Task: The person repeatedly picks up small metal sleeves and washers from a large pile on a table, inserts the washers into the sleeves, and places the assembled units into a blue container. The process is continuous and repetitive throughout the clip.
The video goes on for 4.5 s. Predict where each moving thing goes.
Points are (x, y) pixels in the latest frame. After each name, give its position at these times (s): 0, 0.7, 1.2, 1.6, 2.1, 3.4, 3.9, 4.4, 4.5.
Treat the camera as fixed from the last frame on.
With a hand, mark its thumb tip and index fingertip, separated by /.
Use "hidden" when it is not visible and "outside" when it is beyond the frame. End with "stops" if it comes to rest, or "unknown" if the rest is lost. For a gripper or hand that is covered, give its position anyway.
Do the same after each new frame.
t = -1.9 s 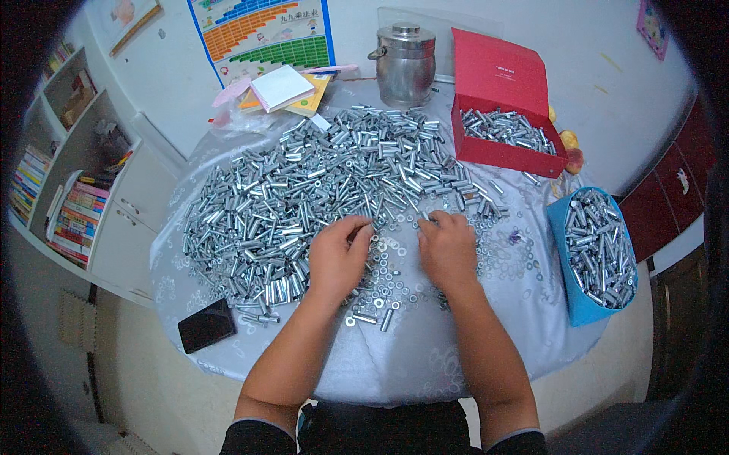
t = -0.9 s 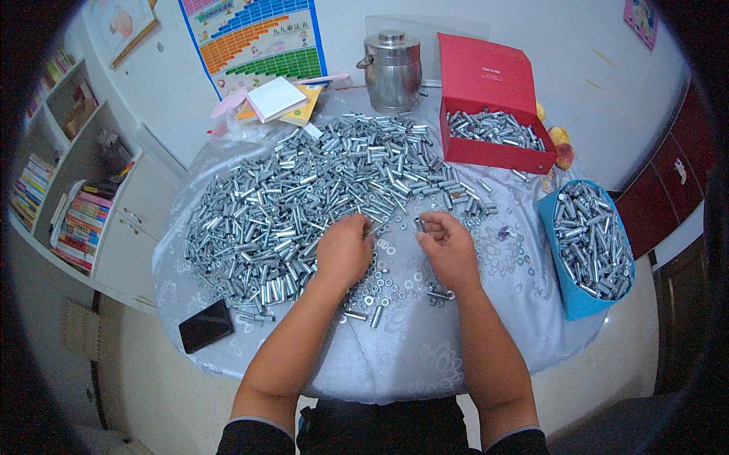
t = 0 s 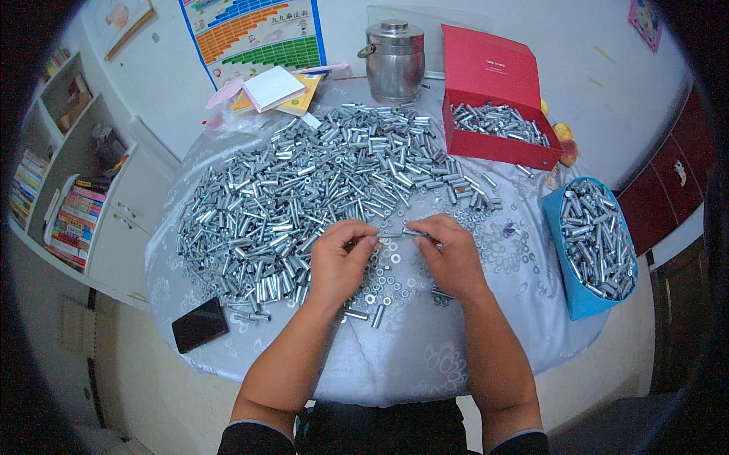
silver metal sleeve: (415, 233) (401, 234) (371, 225) (379, 226) (391, 233) (369, 218) (388, 230) stops
threaded steel bolt: (387, 235) (386, 236) (384, 220) (394, 225) (402, 231) (382, 212) (402, 226) stops
flat metal washer: hidden hidden hidden (400, 242) (409, 231) (379, 213) (401, 226) hidden hidden
left hand: (369, 240)/(371, 233) (378, 238)/(380, 228) (369, 231)/(374, 224) (365, 229)/(372, 222) (373, 234)/(383, 230) (354, 221)/(363, 217) (371, 230)/(382, 228) stops
right hand: (420, 242)/(414, 226) (409, 240)/(406, 225) (406, 251)/(408, 241) (403, 248)/(407, 244) (416, 229)/(411, 224) (422, 230)/(425, 223) (419, 220)/(415, 224) (412, 228)/(408, 226) (411, 228)/(408, 223)

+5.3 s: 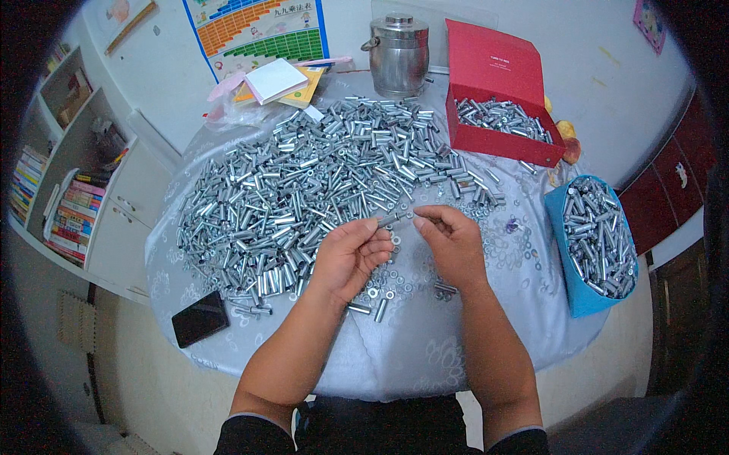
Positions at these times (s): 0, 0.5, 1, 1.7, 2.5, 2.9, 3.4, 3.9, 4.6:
left hand: (367, 223)/(380, 224) (363, 221)/(374, 212) (366, 224)/(376, 212) (361, 221)/(373, 211) (372, 226)/(385, 219) (376, 230)/(391, 225) stops
right hand: (420, 222)/(419, 213) (396, 261)/(401, 252) (395, 266)/(399, 256) (401, 253)/(405, 246) (415, 225)/(412, 231) (418, 221)/(413, 230) (424, 222)/(414, 223) (429, 215)/(423, 202) (415, 228)/(417, 215)

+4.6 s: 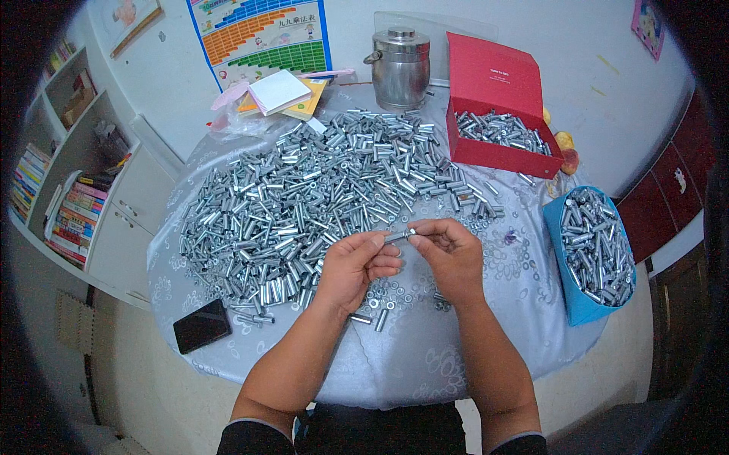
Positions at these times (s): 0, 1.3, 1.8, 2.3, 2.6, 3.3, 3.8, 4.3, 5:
silver metal sleeve: (395, 237) (398, 239) (398, 241) (398, 240) (399, 241) (397, 241) (395, 239) (396, 241) (524, 279)
small steel nut: (411, 231) (416, 239) (415, 238) (413, 239) (416, 241) (415, 242) (411, 238) (411, 237) (535, 287)
left hand: (377, 238)/(389, 238) (385, 243)/(392, 234) (385, 243)/(392, 235) (384, 243)/(391, 234) (384, 244)/(391, 234) (377, 235)/(385, 235) (377, 239)/(384, 235) (379, 242)/(386, 236) (518, 276)/(522, 266)
right hand: (415, 240)/(418, 227) (419, 237)/(415, 239) (418, 233)/(416, 245) (418, 237)/(418, 245) (417, 243)/(419, 245) (416, 241)/(417, 234) (411, 244)/(410, 235) (410, 246)/(408, 232) (532, 292)/(536, 279)

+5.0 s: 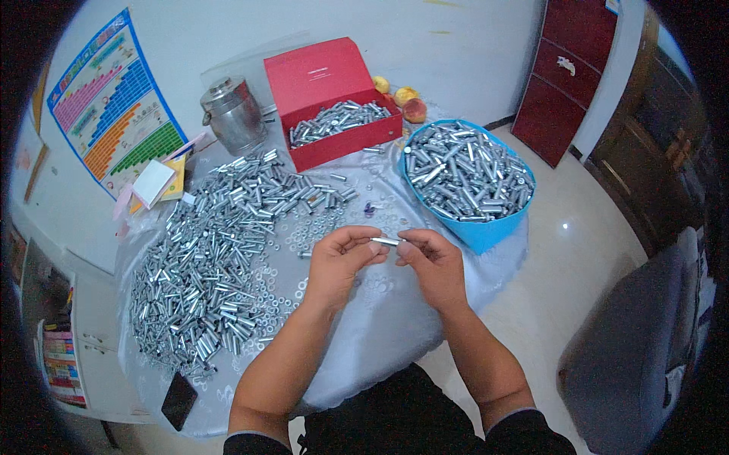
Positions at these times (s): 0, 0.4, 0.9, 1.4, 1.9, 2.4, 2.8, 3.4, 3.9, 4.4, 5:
silver metal sleeve: (385, 241) (455, 213) hidden hidden hidden hidden hidden hidden hidden hidden hidden
small steel nut: (401, 243) (469, 219) hidden hidden hidden hidden hidden hidden hidden hidden hidden
assembled expansion bolt: hidden hidden hidden (397, 221) (397, 221) (397, 221) (397, 221) (435, 160) hidden hidden hidden
left hand: (374, 243)/(377, 231) (442, 211)/(446, 200) (469, 185)/(468, 175) (397, 218)/(395, 206) (383, 242)/(387, 231) (386, 228)/(391, 218) (385, 229)/(384, 223) (434, 166)/(429, 157) (469, 147)/(462, 127) (451, 174)/(442, 152) (405, 183)/(402, 174)
right hand: (401, 249)/(401, 235) (468, 228)/(471, 214) (486, 201)/(491, 194) (422, 218)/(426, 214) (425, 222)/(427, 213) (446, 220)/(447, 206) (454, 218)/(458, 198) (471, 204)/(473, 184) (482, 197)/(488, 179) (493, 183)/(503, 170) (462, 196)/(467, 185)

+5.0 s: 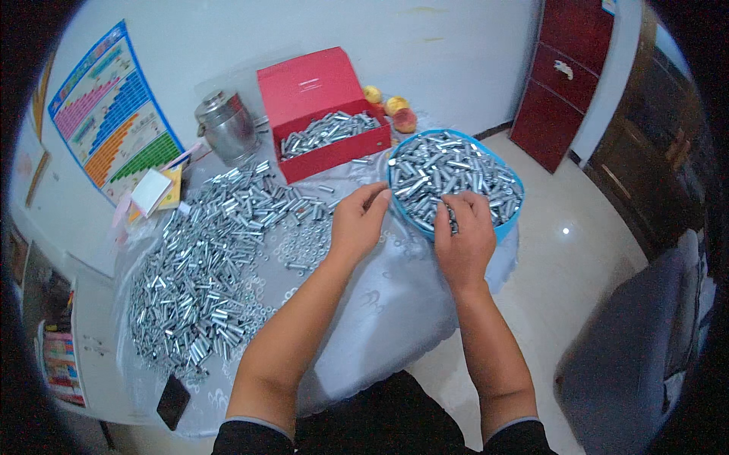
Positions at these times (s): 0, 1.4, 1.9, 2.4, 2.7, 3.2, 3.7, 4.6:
silver metal sleeve: hidden hidden hidden hidden hidden (216, 261) (247, 278) (242, 279)
left hand: (388, 196)/(386, 187) (210, 282)/(208, 274) (201, 283)/(197, 276) (193, 282)/(190, 275) (201, 275)/(196, 262) (218, 268)/(216, 263) (239, 285)/(247, 275) (246, 286)/(241, 275)
right hand: (443, 210)/(449, 199) (254, 262)/(256, 254) (266, 262)/(271, 257) (275, 261)/(270, 251) (273, 264)/(268, 257) (266, 259)/(262, 253) (268, 259)/(264, 260) (269, 264)/(265, 264)

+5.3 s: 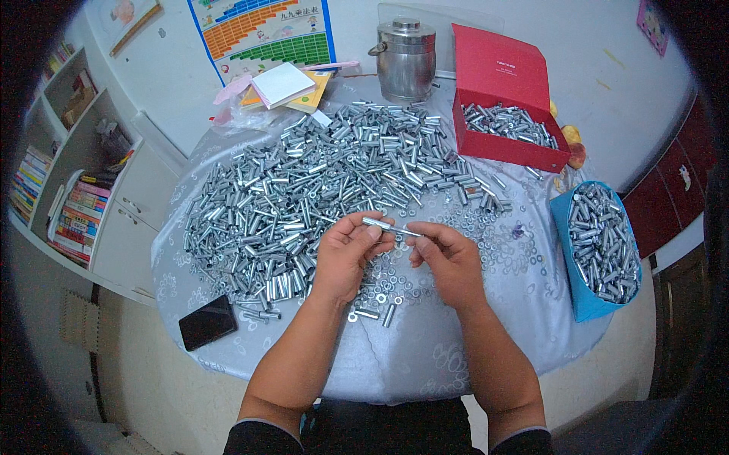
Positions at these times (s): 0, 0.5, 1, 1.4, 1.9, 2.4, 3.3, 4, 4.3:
threaded steel bolt: (406, 232) (410, 228) (406, 236) (399, 238) (405, 246) (370, 208) (398, 222) (414, 231) (411, 230)
silver metal sleeve: (376, 223) (387, 232) (385, 234) (383, 236) (391, 237) (372, 223) (384, 228) (400, 238) (399, 236)
left hand: (375, 228)/(379, 216) (392, 244)/(394, 224) (379, 245)/(388, 226) (379, 237)/(386, 231) (376, 230)/(397, 233) (370, 227)/(381, 223) (374, 237)/(376, 228) (384, 243)/(391, 237) (382, 240)/(391, 237)
right hand: (420, 240)/(412, 230) (430, 232)/(423, 221) (422, 241)/(420, 230) (414, 249)/(412, 240) (408, 254)/(405, 244) (421, 242)/(427, 233) (409, 250)/(412, 240) (424, 229)/(418, 226) (418, 235)/(413, 228)

